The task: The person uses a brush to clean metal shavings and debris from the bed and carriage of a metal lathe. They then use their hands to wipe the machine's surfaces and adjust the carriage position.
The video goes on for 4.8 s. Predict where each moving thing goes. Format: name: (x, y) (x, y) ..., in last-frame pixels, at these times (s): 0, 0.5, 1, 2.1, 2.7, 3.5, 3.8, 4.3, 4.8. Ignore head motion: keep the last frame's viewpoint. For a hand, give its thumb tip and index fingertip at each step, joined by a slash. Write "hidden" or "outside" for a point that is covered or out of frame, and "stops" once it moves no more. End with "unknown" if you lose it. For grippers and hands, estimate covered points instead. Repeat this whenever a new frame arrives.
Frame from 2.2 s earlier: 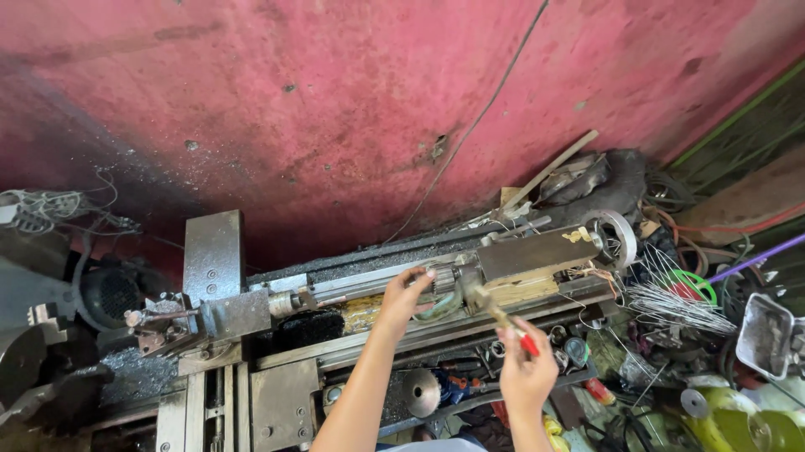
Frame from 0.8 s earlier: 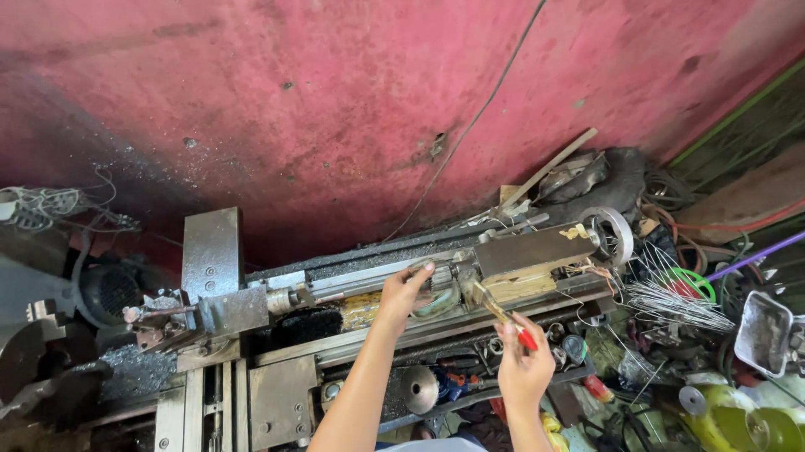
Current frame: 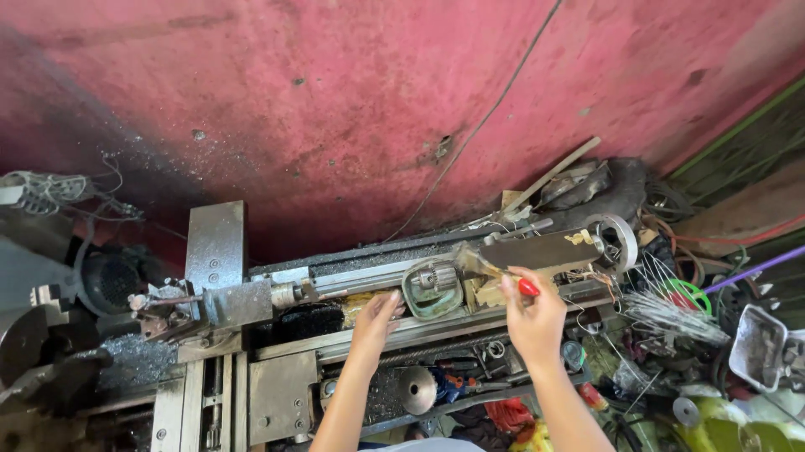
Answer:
red-handled paintbrush: (497, 272) (478, 274) (493, 315) (441, 327) (431, 328) (402, 313) (401, 313) (426, 321) (430, 323)
left hand: (397, 295)/(400, 294) (321, 393)/(321, 384) (256, 341)/(240, 331) (227, 286)/(217, 289) stops
right hand: (504, 282)/(507, 273) (489, 277)/(490, 271) (500, 330)/(502, 314) (435, 341)/(437, 323) (427, 349)/(432, 332) (399, 330)/(403, 314) (398, 336)/(400, 316) (425, 341)/(429, 323) (427, 341)/(431, 324)

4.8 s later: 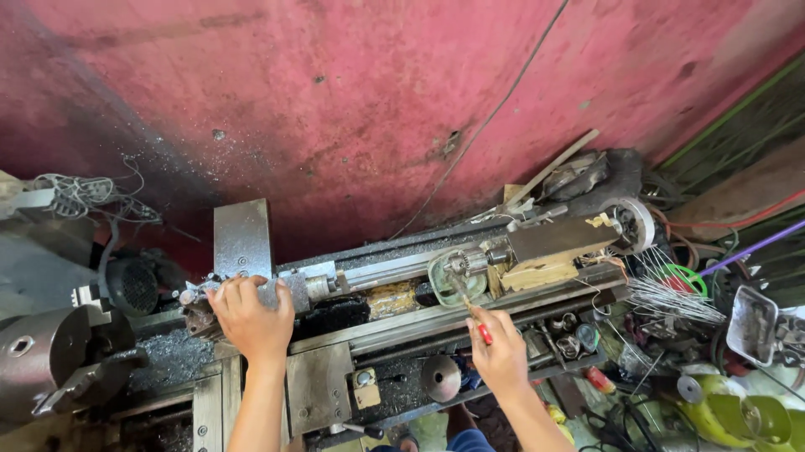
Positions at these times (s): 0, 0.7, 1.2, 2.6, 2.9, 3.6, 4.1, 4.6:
red-handled paintbrush: (470, 308) (464, 244) (478, 302) (438, 231) (439, 229) (486, 309) (473, 321) (465, 324)
right hand: (469, 325)/(472, 308) (467, 238)/(468, 235) (480, 322)/(483, 309) (429, 217)/(440, 222) (429, 215)/(439, 220) (489, 325)/(489, 313) (473, 335)/(474, 321) (462, 338)/(464, 327)

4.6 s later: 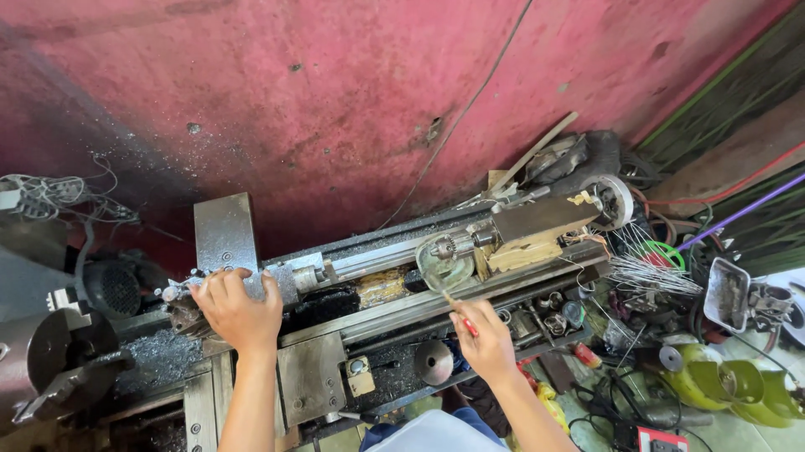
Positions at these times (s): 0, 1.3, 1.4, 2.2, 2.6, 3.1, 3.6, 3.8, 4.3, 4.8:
red-handled paintbrush: (454, 304) (444, 294) (446, 293) (456, 300) (466, 296) (467, 237) (443, 210) (426, 213) (438, 228) (472, 300)
right hand: (452, 318)/(453, 307) (442, 307)/(443, 295) (444, 307)/(446, 295) (458, 317)/(461, 305) (464, 314)/(467, 304) (467, 230)/(468, 231) (444, 196)/(445, 199) (420, 199)/(424, 204) (432, 218)/(434, 219) (478, 300)/(477, 301)

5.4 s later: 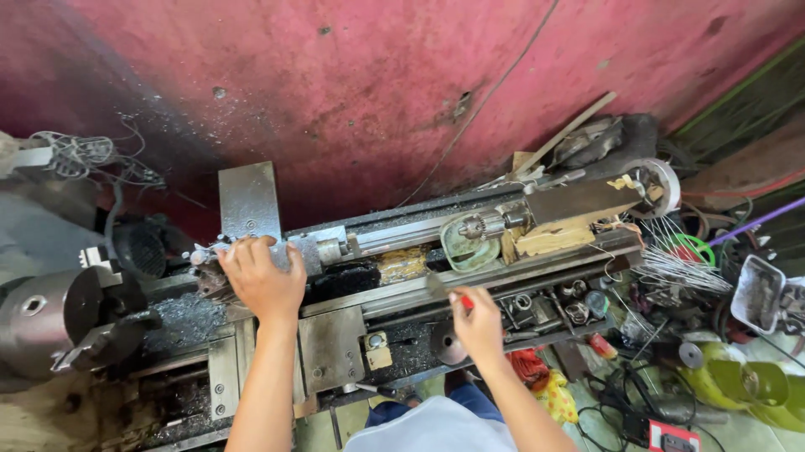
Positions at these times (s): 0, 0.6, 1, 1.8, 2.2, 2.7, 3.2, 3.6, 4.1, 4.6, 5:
red-handled paintbrush: (449, 295) (385, 292) (392, 292) (364, 292) (328, 298) (393, 287) (408, 299) (453, 289) (428, 297) (497, 292) (506, 285)
right hand: (453, 297)/(453, 292) (394, 289)/(393, 287) (396, 291)/(397, 289) (368, 291)/(368, 287) (330, 293)/(330, 294) (397, 286)/(397, 286) (406, 305)/(408, 304) (455, 295)/(459, 290) (430, 304)/(431, 301) (505, 310)/(500, 302) (499, 301)/(501, 295)

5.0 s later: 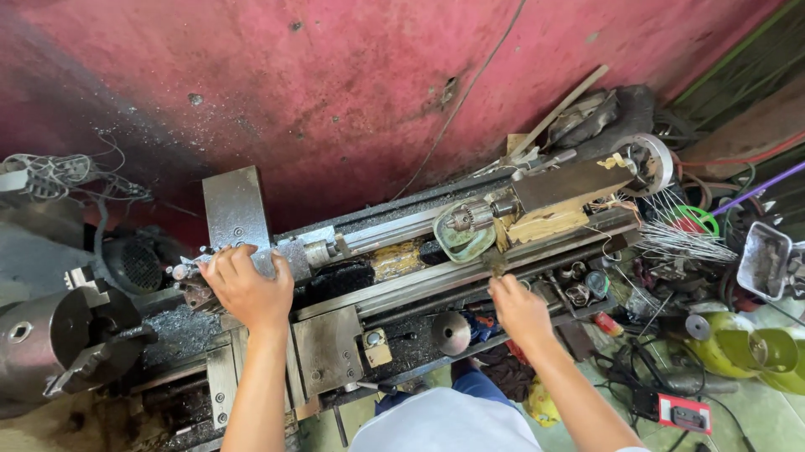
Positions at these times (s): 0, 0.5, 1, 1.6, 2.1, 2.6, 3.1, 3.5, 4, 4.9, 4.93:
red-handled paintbrush: (498, 275) (440, 293) (477, 279) (437, 294) (411, 293) (456, 276) (370, 300) (461, 279) (493, 281) (437, 303) (449, 300)
small pale green plastic tub: (464, 232) (440, 240) (464, 228) (465, 236) stops
right hand: (493, 292)/(493, 285) (436, 312)/(433, 308) (479, 293)/(478, 285) (436, 312)/(436, 306) (405, 303)/(407, 296) (463, 278)/(465, 275) (372, 302)/(375, 296) (466, 291)/(468, 282) (503, 300)/(499, 294) (444, 305)/(444, 299) (457, 304)/(457, 297)

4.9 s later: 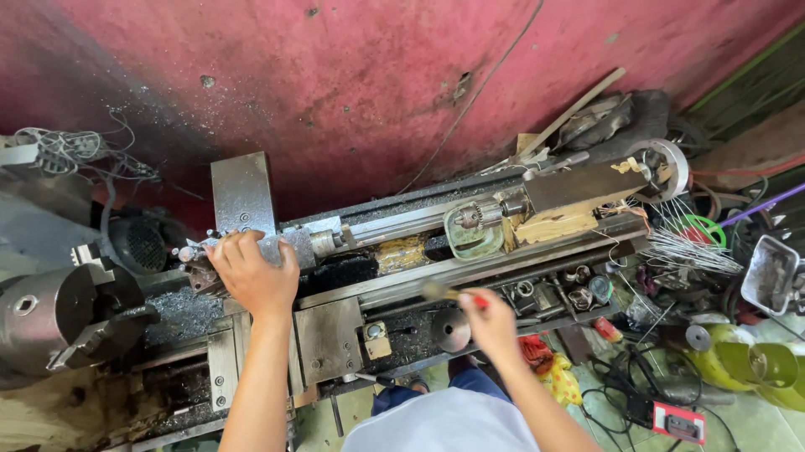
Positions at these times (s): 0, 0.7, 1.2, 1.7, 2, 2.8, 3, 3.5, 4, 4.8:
red-handled paintbrush: (454, 295) (472, 305) (459, 301) (395, 317) (401, 312) (533, 286) (475, 299) (476, 297) (529, 287) (404, 310)
right hand: (462, 299)/(462, 293) (469, 319)/(469, 308) (458, 310)/(456, 301) (394, 325)/(392, 320) (403, 319)/(402, 314) (526, 295)/(529, 290) (467, 310)/(469, 301) (480, 305)/(480, 296) (526, 295)/(527, 291) (407, 317)/(406, 311)

